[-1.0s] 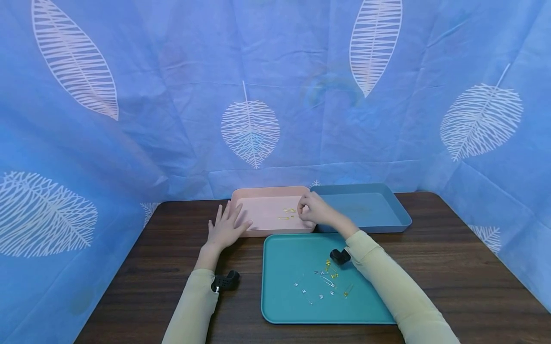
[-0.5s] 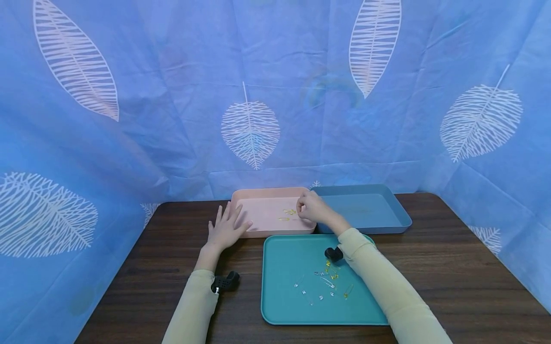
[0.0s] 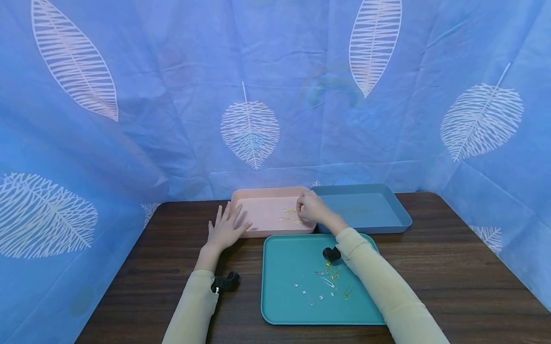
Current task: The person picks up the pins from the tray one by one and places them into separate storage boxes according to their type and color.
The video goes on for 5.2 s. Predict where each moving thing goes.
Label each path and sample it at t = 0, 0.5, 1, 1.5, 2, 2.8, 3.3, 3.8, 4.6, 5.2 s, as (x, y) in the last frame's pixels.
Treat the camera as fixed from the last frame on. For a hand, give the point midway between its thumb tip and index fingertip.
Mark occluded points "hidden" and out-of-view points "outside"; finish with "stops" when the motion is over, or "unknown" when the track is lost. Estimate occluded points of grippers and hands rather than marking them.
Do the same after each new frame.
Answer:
gold safety pin: (328, 265) (328, 265) (328, 265) (328, 265) (328, 265) (328, 264) (328, 263) (326, 257) (319, 245) (301, 230)
right hand: (306, 213) (310, 215) (316, 222) (322, 234) (330, 250) (337, 264) (337, 263) (333, 255) (325, 244) (308, 229)

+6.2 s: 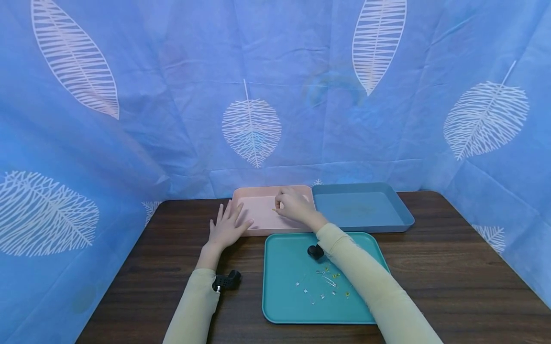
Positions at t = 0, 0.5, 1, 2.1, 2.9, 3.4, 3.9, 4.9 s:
right hand: (283, 210) (281, 207) (283, 206) (306, 215) (323, 231) (329, 247) (336, 260) (338, 259)

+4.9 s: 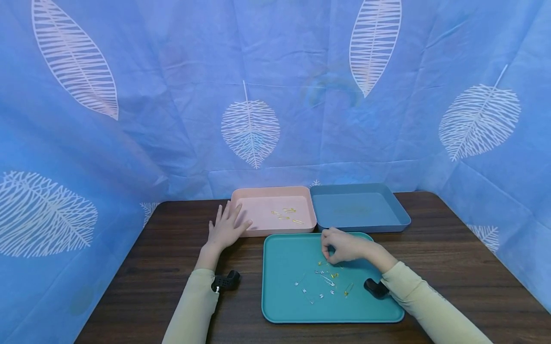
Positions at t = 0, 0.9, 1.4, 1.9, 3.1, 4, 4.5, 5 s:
gold safety pin: (325, 262) (311, 238) (305, 225) (303, 218) (297, 211) stops
right hand: (336, 259) (320, 236) (314, 223) (310, 214) (306, 210) (320, 212) (328, 219) (338, 230)

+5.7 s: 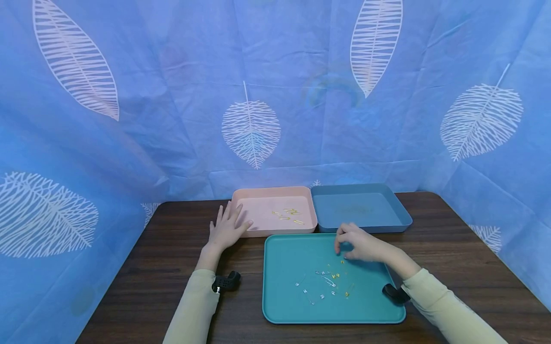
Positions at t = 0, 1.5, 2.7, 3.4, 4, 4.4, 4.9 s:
gold safety pin: (343, 264) (330, 254) (293, 223) (281, 219) stops
right hand: (348, 256) (341, 252) (300, 219) (287, 217) (285, 214) (287, 213) (296, 218)

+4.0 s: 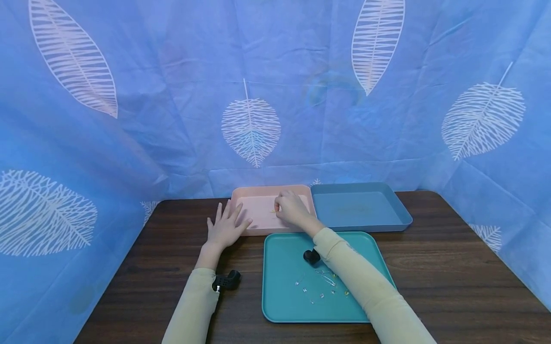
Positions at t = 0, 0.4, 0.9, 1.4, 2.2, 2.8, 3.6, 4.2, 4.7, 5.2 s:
gold safety pin: (335, 275) (335, 275) (335, 275) (335, 275) (335, 275) (335, 275) (328, 261) (316, 239) (303, 224) (291, 215)
right hand: (285, 213) (287, 211) (296, 217) (309, 231) (334, 261) (339, 267) (337, 258) (323, 237) (310, 221) (300, 212)

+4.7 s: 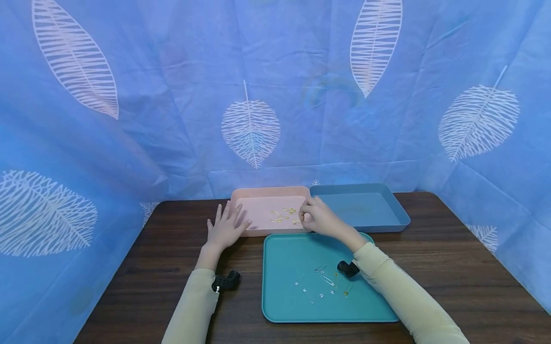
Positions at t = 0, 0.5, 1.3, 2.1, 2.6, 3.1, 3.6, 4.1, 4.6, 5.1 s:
gold safety pin: (302, 225) (290, 215) (280, 207) stops
right hand: (310, 222) (299, 213) (288, 206) (285, 204) (290, 207) (301, 212) (314, 222) (328, 237) (335, 259) (344, 274)

